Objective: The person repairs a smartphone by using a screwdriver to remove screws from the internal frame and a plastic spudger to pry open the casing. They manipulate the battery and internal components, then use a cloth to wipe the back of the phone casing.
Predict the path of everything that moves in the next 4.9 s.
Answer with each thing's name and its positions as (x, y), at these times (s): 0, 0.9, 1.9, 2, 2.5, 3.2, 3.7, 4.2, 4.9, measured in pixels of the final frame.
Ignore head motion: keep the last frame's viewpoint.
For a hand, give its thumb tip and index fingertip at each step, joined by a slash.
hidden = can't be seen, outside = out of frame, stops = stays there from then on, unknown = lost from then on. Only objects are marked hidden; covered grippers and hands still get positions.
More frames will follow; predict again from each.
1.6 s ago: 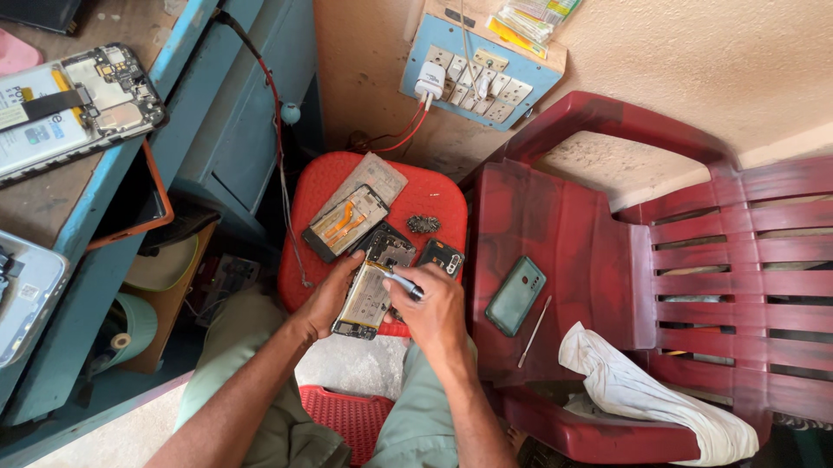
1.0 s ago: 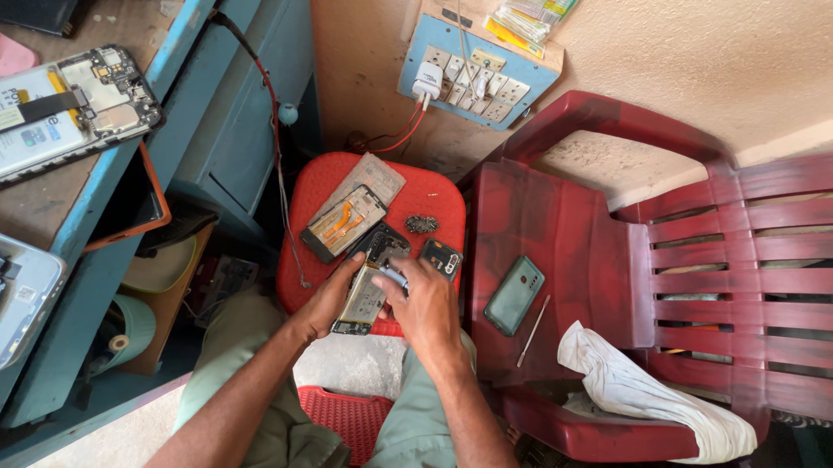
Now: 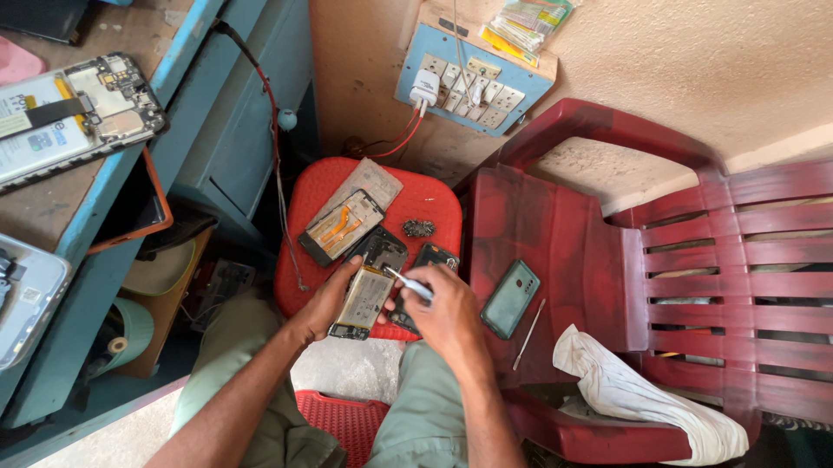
opened smartphone chassis: (367, 289) (366, 286) (373, 307) (374, 307) (374, 308) (368, 321) (369, 304) (377, 305) (377, 301)
small silver screwdriver: (410, 283) (428, 302) hidden hidden hidden hidden hidden (445, 296) (439, 301)
white battery with yellow edges: (363, 300) (363, 296) (368, 316) (369, 316) (369, 318) (365, 328) (366, 313) (374, 314) (375, 313)
small metal shield plate: (384, 257) (385, 254) hidden hidden hidden hidden (385, 269) (398, 273) (397, 271)
left hand: (356, 256)/(395, 283) (350, 249)/(395, 261) (365, 272)/(395, 298) (364, 272)/(393, 298) (367, 273)/(393, 301) (369, 278)/(392, 295) (358, 266)/(397, 287) (365, 267)/(409, 282) (362, 270)/(404, 290)
right hand: (410, 291)/(414, 278) (430, 301)/(428, 298) (391, 287)/(402, 253) (393, 290)/(402, 253) (388, 288)/(400, 253) (398, 290)/(394, 253) (402, 281)/(422, 249) (421, 284)/(427, 264) (413, 285)/(416, 273)

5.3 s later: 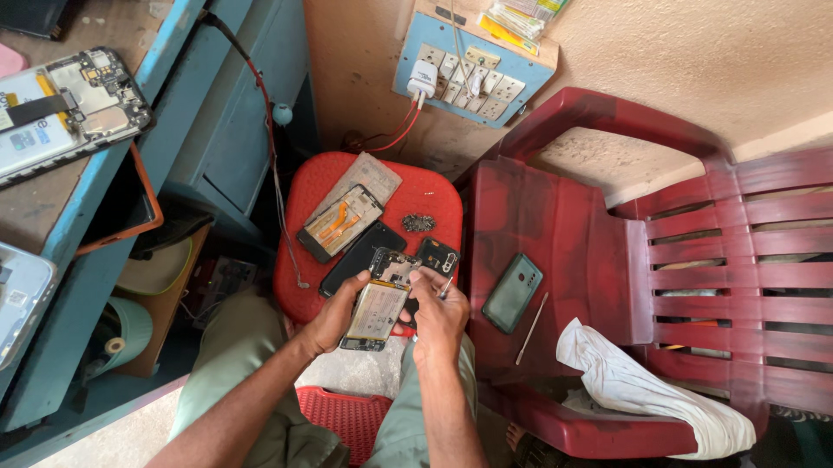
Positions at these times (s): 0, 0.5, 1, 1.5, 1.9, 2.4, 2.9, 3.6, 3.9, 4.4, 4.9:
small silver screwdriver: (444, 287) (441, 278) (441, 285) hidden hidden hidden hidden hidden hidden (400, 288) (405, 289)
right hand: (416, 272)/(415, 271) (409, 271)/(412, 276) (434, 300)/(436, 275) (415, 305)/(416, 290) (413, 300)/(412, 288) (407, 303)/(408, 292) (408, 300)/(409, 287) (406, 298)/(407, 290) (408, 299)/(413, 290) (403, 295)/(406, 282) (405, 294)/(413, 286)

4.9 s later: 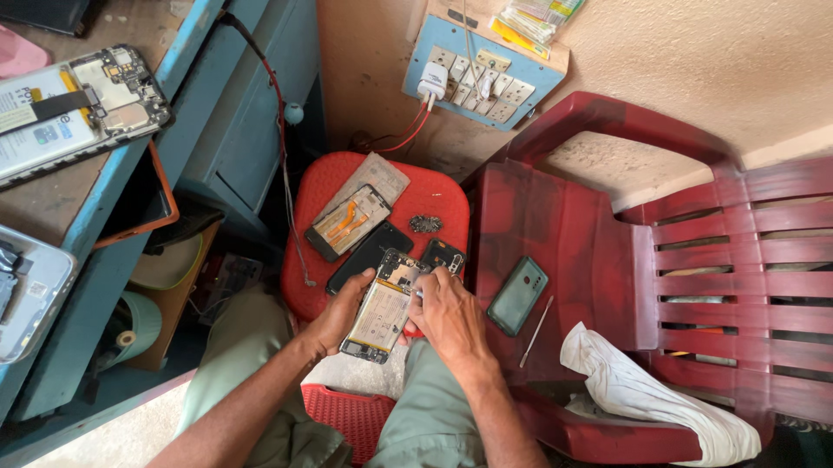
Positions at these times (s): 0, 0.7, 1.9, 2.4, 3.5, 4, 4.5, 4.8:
opened smartphone chassis: (385, 307) (390, 304) (391, 311) (388, 309) (375, 292) stops
small silver screwdriver: (415, 290) hidden hidden hidden (442, 293) (415, 288) (413, 287) (422, 290)
white battery with yellow edges: (381, 317) (387, 315) (388, 320) (384, 319) (372, 303) stops
small metal shield plate: (405, 274) (411, 271) (413, 279) (412, 276) (436, 283) hidden hidden hidden
left hand: (370, 270)/(413, 295) (379, 265)/(419, 299) (379, 267)/(421, 303) (377, 265)/(418, 296) (351, 250)/(402, 270) (358, 255)/(402, 281) (362, 262)/(404, 283) (358, 254)/(404, 278)
right hand: (416, 295)/(423, 287) (423, 297)/(428, 283) (420, 299)/(428, 261) (418, 297)/(429, 260) (432, 288)/(437, 283) (401, 281)/(402, 274) (398, 285)/(404, 279) (410, 285)/(416, 276)

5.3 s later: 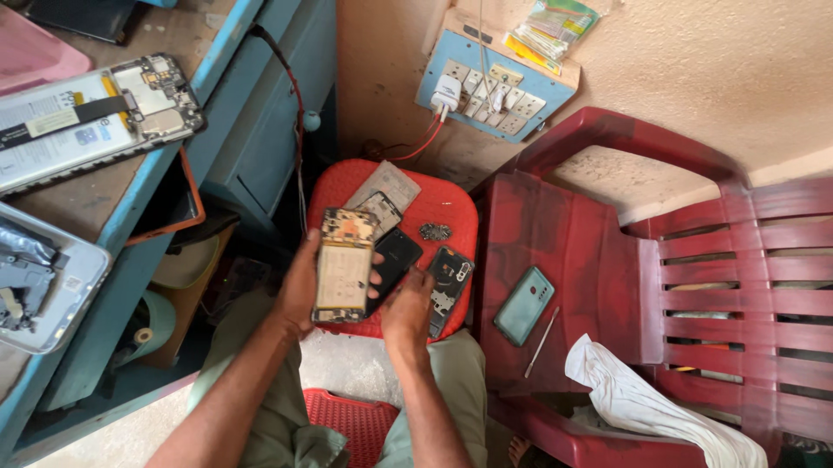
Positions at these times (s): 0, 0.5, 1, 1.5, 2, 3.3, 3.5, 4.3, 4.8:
opened smartphone chassis: (345, 265) (354, 271) (371, 283) (370, 285) (376, 297) (373, 298) stops
small silver screwdriver: (419, 292) (402, 285) stops
long metal spudger: (543, 342) (543, 342) (549, 344) (606, 313) (504, 334) (449, 345) (456, 344) (463, 356) (442, 371)
white battery with yellow edges: (344, 276) (351, 282) (367, 294) (367, 296) (374, 306) (371, 309) stops
left hand: (314, 229)/(374, 251) (326, 233)/(380, 252) (346, 243)/(398, 262) (346, 244)/(399, 268) (353, 257)/(409, 276) (346, 270)/(394, 273) (345, 264)/(396, 276) (342, 262)/(395, 277) (345, 264)/(400, 281)
right hand: (396, 297)/(412, 266) (450, 315)/(452, 296) (523, 353)/(534, 362) (563, 339)/(565, 334) (446, 322)/(441, 318) (409, 322)/(408, 322) (418, 322)/(414, 324) (428, 327)/(423, 325) (404, 333)/(408, 328)

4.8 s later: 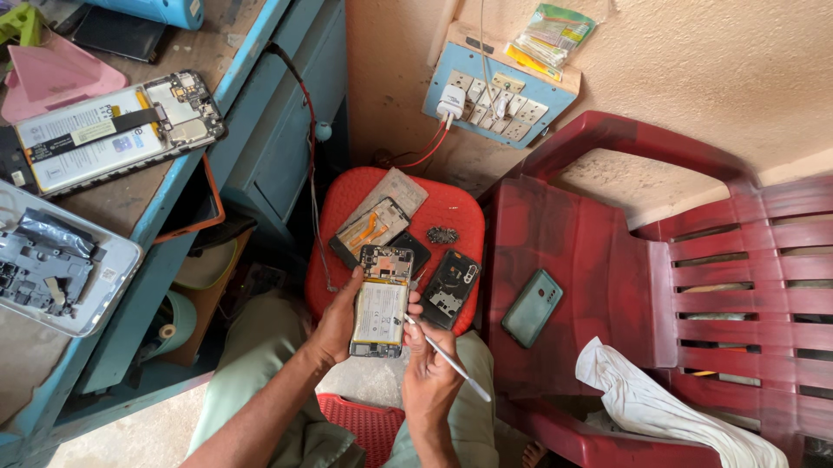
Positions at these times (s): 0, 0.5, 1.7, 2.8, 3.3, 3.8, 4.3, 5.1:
opened smartphone chassis: (383, 302) (380, 301) (414, 335) (516, 327) (497, 322) (442, 335) (440, 358) (436, 350)
long metal spudger: (448, 359) (446, 356) (480, 355) (544, 395) (523, 383) (495, 386) (510, 359) (506, 361)
white battery with yellow edges: (381, 312) (379, 313) (415, 334) (367, 278) (399, 291) (388, 291) stops
left hand: (357, 266)/(410, 283) (355, 267)/(407, 283) (443, 360)/(395, 279) (358, 269)/(363, 259) (403, 275)/(390, 257) (433, 348)/(444, 305) (426, 343)/(451, 316) (422, 352)/(434, 312)
right hand: (414, 331)/(418, 327) (411, 331)/(415, 328) (438, 340)/(437, 336) (518, 353)/(519, 332) (500, 351)/(503, 327) (484, 353)/(489, 339) (480, 344)/(472, 329) (482, 346)/(474, 334)

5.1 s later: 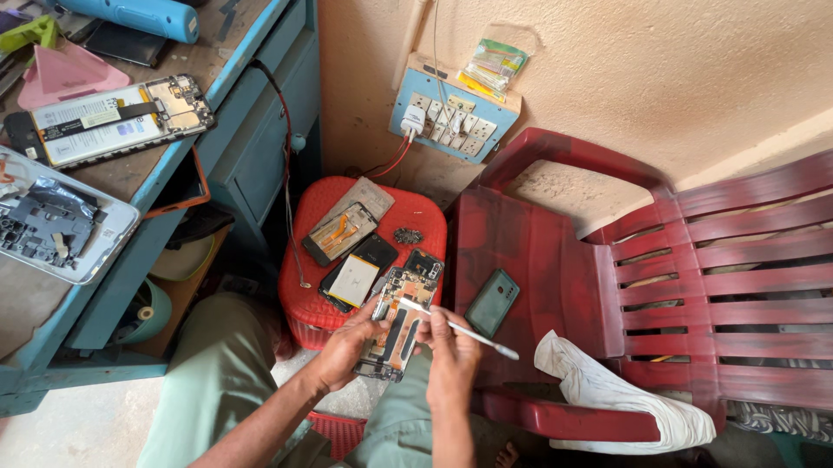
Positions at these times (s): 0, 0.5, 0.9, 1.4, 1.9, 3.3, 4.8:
opened smartphone chassis: (397, 325) (395, 329) (397, 317) (395, 311) (400, 305) (452, 319) (472, 318)
long metal spudger: (458, 329) (463, 328) (412, 314) (406, 326) (406, 340) (431, 351) hidden
thin phone display panel: hidden hidden hidden hidden hidden (446, 310) (428, 302)
left hand: (383, 325)/(395, 293) (380, 307)/(412, 303) (374, 301)/(404, 309) (373, 297)/(399, 299) (401, 296)/(400, 266) (436, 338)/(453, 291) (424, 329)/(431, 314)
right hand: (436, 316)/(430, 308) (437, 319)/(429, 314) (407, 318)/(410, 297) (388, 328)/(398, 313) (372, 362)/(393, 335) (437, 367)/(450, 350) (485, 362)/(493, 350)

